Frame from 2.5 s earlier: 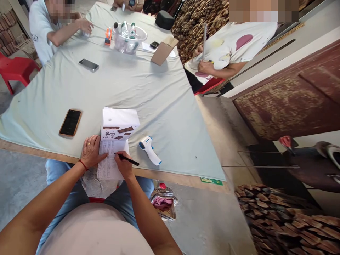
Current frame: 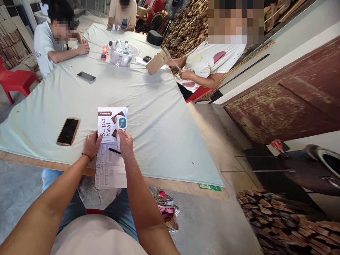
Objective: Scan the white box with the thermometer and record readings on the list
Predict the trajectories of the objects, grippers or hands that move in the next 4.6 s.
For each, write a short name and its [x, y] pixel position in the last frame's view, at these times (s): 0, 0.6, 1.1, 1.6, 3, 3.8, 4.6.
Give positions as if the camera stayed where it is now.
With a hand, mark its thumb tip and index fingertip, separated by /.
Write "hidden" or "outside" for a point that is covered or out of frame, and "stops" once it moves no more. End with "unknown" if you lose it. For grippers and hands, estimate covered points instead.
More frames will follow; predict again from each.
white Super Meal box: [111, 124] [111, 123] [112, 123] [117, 131] [120, 133] stops
white and blue infrared thermometer: [122, 127] [121, 127] [138, 143] [151, 156] [152, 161] stops
black pen: [115, 151] [115, 151] [115, 151] [115, 151] [128, 169] stops
left hand: [101, 136]/[100, 134] [101, 136]/[100, 134] [100, 136]/[100, 133] [101, 144]/[99, 135] [107, 163]/[100, 148] stops
right hand: [120, 129]/[115, 133] [119, 128]/[117, 136] [133, 146]/[127, 148] [147, 160]/[152, 157] [115, 164]/[115, 164] stops

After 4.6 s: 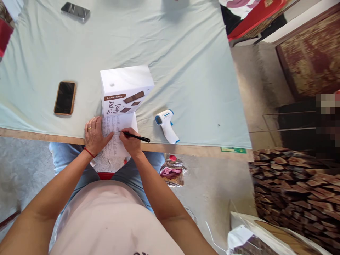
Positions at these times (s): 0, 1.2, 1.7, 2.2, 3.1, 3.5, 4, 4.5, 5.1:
white Super Meal box: [126, 89] [126, 89] [126, 89] [116, 89] [112, 82] [110, 80] [117, 84] [121, 91] [121, 91]
white and blue infrared thermometer: [166, 124] [166, 124] [166, 124] [160, 120] [130, 94] [129, 94] [141, 119] [159, 123] [160, 128]
black pen: [135, 136] [138, 140] [129, 123] [123, 116] [123, 116] [123, 116] [123, 116] [123, 116] [126, 123]
left hand: [111, 133]/[102, 117] [112, 132]/[102, 117] [105, 124]/[98, 109] [104, 115]/[97, 101] [100, 110]/[97, 101] [100, 110]/[97, 101] [102, 112]/[97, 101] [102, 128]/[99, 114] [106, 134]/[103, 120]
right hand: [122, 132]/[121, 133] [124, 131]/[123, 132] [138, 124]/[137, 122] [156, 128]/[163, 122] [122, 103]/[121, 104] [121, 104]/[119, 103] [133, 127]/[131, 122] [154, 130]/[158, 124] [136, 124]/[132, 121]

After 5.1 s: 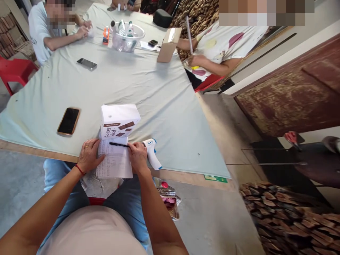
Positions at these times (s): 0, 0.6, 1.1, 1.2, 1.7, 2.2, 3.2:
black pen: [120, 145] [119, 157] [119, 156] [118, 156] [121, 156] [123, 157] [125, 158]
left hand: [103, 154]/[101, 141] [105, 157]/[104, 148] stops
right hand: [130, 147]/[127, 145] [117, 155]/[117, 153] [115, 156]/[114, 156] stops

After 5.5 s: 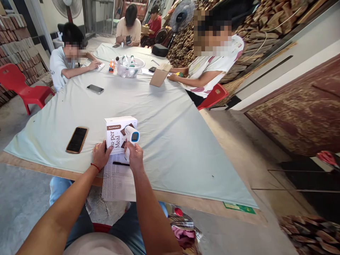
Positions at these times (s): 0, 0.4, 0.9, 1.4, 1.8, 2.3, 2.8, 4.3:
white Super Meal box: [119, 133] [120, 133] [121, 134] [124, 136] [126, 140] stops
white and blue infrared thermometer: hidden [131, 139] [138, 148] [158, 172] [154, 166] [157, 172] stops
black pen: [122, 164] [122, 164] [122, 164] [122, 164] [122, 164] [125, 166] [136, 185] [130, 183]
left hand: [110, 147]/[108, 142] [110, 147]/[108, 143] [111, 148]/[108, 142] [111, 149]/[109, 142] [109, 163]/[107, 150] [111, 172]/[110, 159] stops

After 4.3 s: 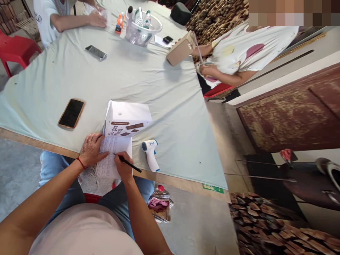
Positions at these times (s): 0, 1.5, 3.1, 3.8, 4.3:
white Super Meal box: [127, 118] [127, 118] [125, 111] stops
white and blue infrared thermometer: [151, 154] [151, 154] [149, 147] [129, 132] [129, 132]
black pen: [128, 163] [129, 163] [120, 142] stops
left hand: [107, 152]/[105, 138] [107, 152]/[106, 137] [109, 126]/[108, 120] stops
right hand: [117, 155]/[116, 157] [118, 156]/[117, 158] [144, 153]/[153, 147] [124, 136]/[124, 141] [124, 136]/[124, 141]

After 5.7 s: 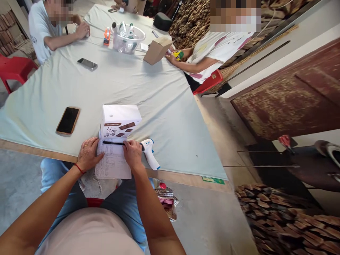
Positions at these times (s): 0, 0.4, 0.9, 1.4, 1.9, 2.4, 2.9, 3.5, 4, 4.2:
white Super Meal box: [121, 121] [121, 121] [121, 121] [121, 121] [121, 121] [121, 121] [121, 121] [121, 121] [116, 116] [115, 114]
white and blue infrared thermometer: [149, 152] [149, 152] [149, 152] [149, 152] [149, 152] [149, 152] [149, 152] [149, 152] [146, 148] [145, 145]
black pen: [115, 143] [136, 158] [126, 161] [126, 161] [126, 161] [127, 161] [127, 162] [130, 163] [118, 144] [118, 144]
right hand: [124, 146]/[123, 144] [122, 154]/[122, 155] [115, 157]/[114, 159] [115, 158]/[114, 160] [115, 158]/[115, 159] [116, 158]/[116, 160] [117, 158]/[117, 160] [127, 153]/[124, 149] [142, 154]/[149, 148] [143, 150]/[144, 150]

